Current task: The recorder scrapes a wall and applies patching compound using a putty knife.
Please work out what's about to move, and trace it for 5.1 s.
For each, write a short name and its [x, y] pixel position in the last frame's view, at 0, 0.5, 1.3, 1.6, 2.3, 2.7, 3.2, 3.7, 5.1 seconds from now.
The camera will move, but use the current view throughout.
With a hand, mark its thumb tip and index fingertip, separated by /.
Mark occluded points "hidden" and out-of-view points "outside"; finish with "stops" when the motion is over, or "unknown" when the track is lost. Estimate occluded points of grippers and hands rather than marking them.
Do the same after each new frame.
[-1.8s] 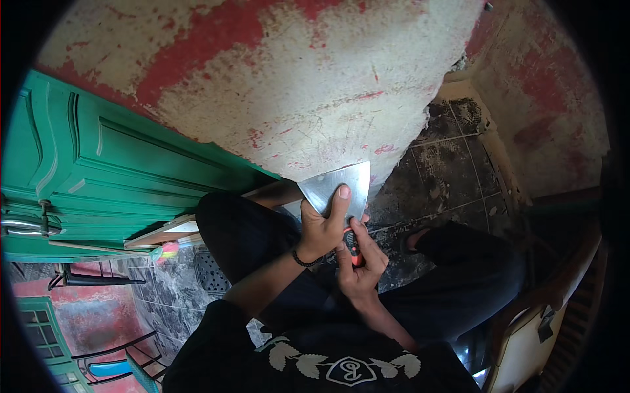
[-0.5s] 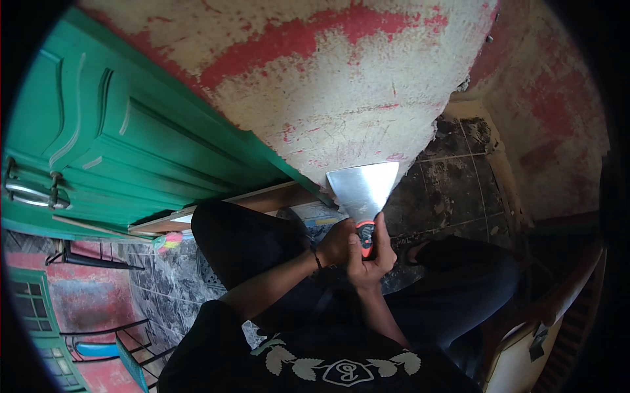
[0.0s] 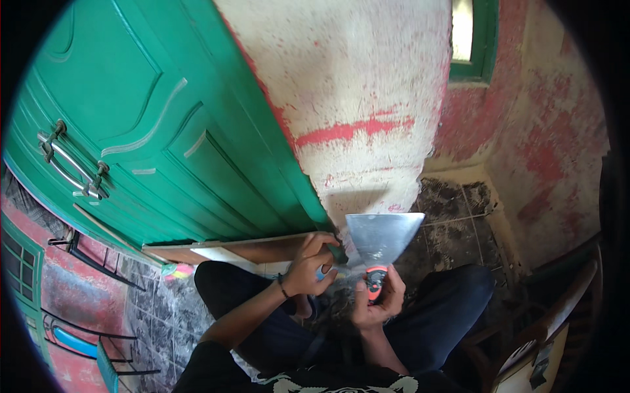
putty knife with black and orange handle: [380, 252] [456, 225] [477, 185] [463, 157] [416, 160] [424, 164] [447, 188] [459, 200] [420, 182]
left hand: [333, 271]/[332, 262] [265, 179]/[244, 159] [359, 270]/[352, 258] [368, 262]/[358, 257] [360, 263]/[359, 255] [361, 254]/[351, 251] [361, 255]/[350, 253] stops
right hand: [361, 284]/[388, 265] [445, 286]/[488, 255] unknown

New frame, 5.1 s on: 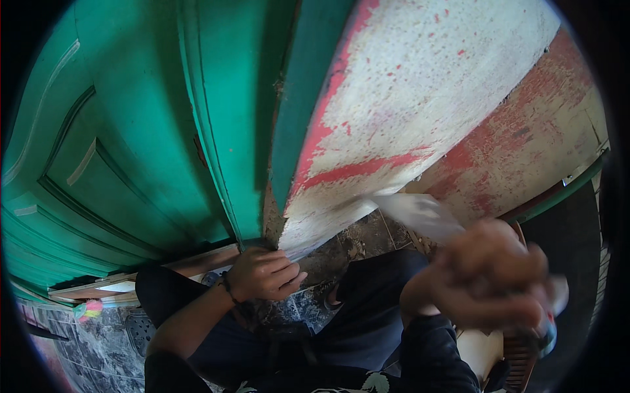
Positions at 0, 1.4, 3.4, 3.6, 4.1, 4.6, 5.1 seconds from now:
putty knife with black and orange handle: [439, 225] [430, 226] [446, 237] [446, 237] [413, 229] [404, 235] [431, 248]
right hand: [541, 349]/[536, 309] [537, 344]/[511, 296] [527, 355]/[530, 298] [527, 358]/[532, 311] [512, 351]/[512, 299] [485, 370]/[505, 323] [490, 370]/[505, 317]

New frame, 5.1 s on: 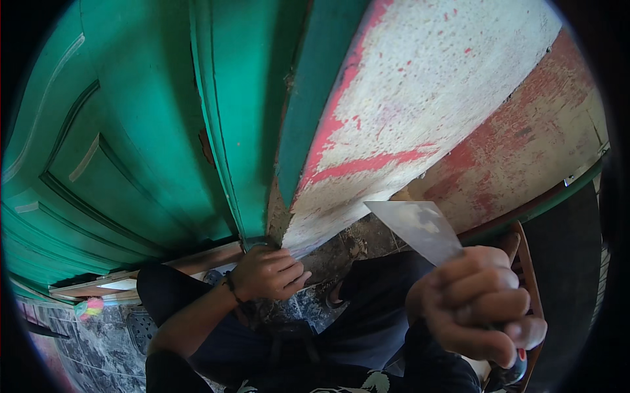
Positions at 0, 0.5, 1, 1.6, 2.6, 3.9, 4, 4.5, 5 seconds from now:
putty knife with black and orange handle: [437, 243] [433, 233] [414, 226] [425, 232] [420, 240] [424, 247] [416, 240] [404, 237] [420, 246]
right hand: [495, 365]/[510, 312] [496, 360]/[512, 309] [501, 348]/[507, 295] [494, 367]/[512, 311] [474, 375]/[500, 316] [461, 386]/[487, 332] [464, 384]/[492, 330] stops

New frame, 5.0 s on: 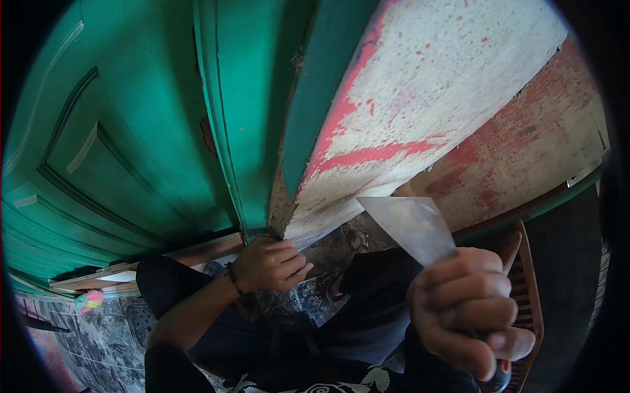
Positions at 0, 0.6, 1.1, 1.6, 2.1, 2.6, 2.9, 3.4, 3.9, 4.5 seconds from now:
putty knife with black and orange handle: [429, 242] [415, 231] [432, 242] [433, 239] [414, 228] [416, 231] [436, 243] [428, 236] [413, 228] [436, 241]
right hand: [466, 385]/[499, 327] [465, 378]/[497, 321] [465, 383]/[500, 322] [476, 382]/[504, 324] [480, 377]/[503, 328] [473, 365]/[496, 313] [480, 368]/[505, 314] [490, 370]/[511, 318] [487, 368]/[505, 314] [491, 365]/[501, 315]

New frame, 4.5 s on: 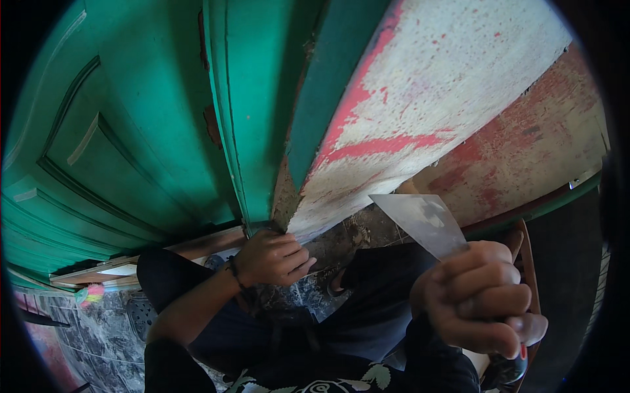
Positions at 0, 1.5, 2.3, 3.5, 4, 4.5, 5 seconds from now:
putty knife with black and orange handle: [441, 237] [433, 232] [406, 222] [409, 222] [426, 229] [409, 227] [386, 219]
right hand: [494, 361]/[505, 312] [477, 358]/[503, 307] [459, 348]/[497, 297] [473, 353]/[491, 297] [490, 353]/[501, 305] [447, 340]/[481, 290] [410, 309]/[452, 273]

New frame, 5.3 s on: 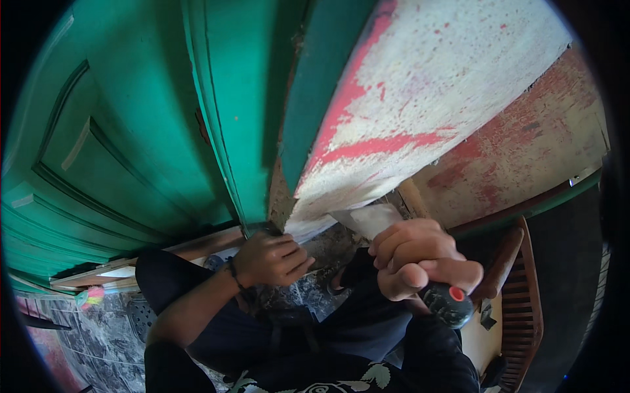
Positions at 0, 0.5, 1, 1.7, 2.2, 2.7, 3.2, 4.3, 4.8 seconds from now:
putty knife with black and orange handle: [379, 221] [441, 257] [392, 222] [425, 238] [409, 228] [439, 249] [406, 228] [426, 226] [429, 216]
right hand: [419, 309]/[453, 280] [492, 355]/[498, 317] [453, 325]/[472, 278] [480, 333]/[496, 290] [476, 329]/[491, 288] [488, 337]/[498, 302] [465, 316]/[476, 284] [475, 322]/[479, 284] [489, 306]/[487, 269]

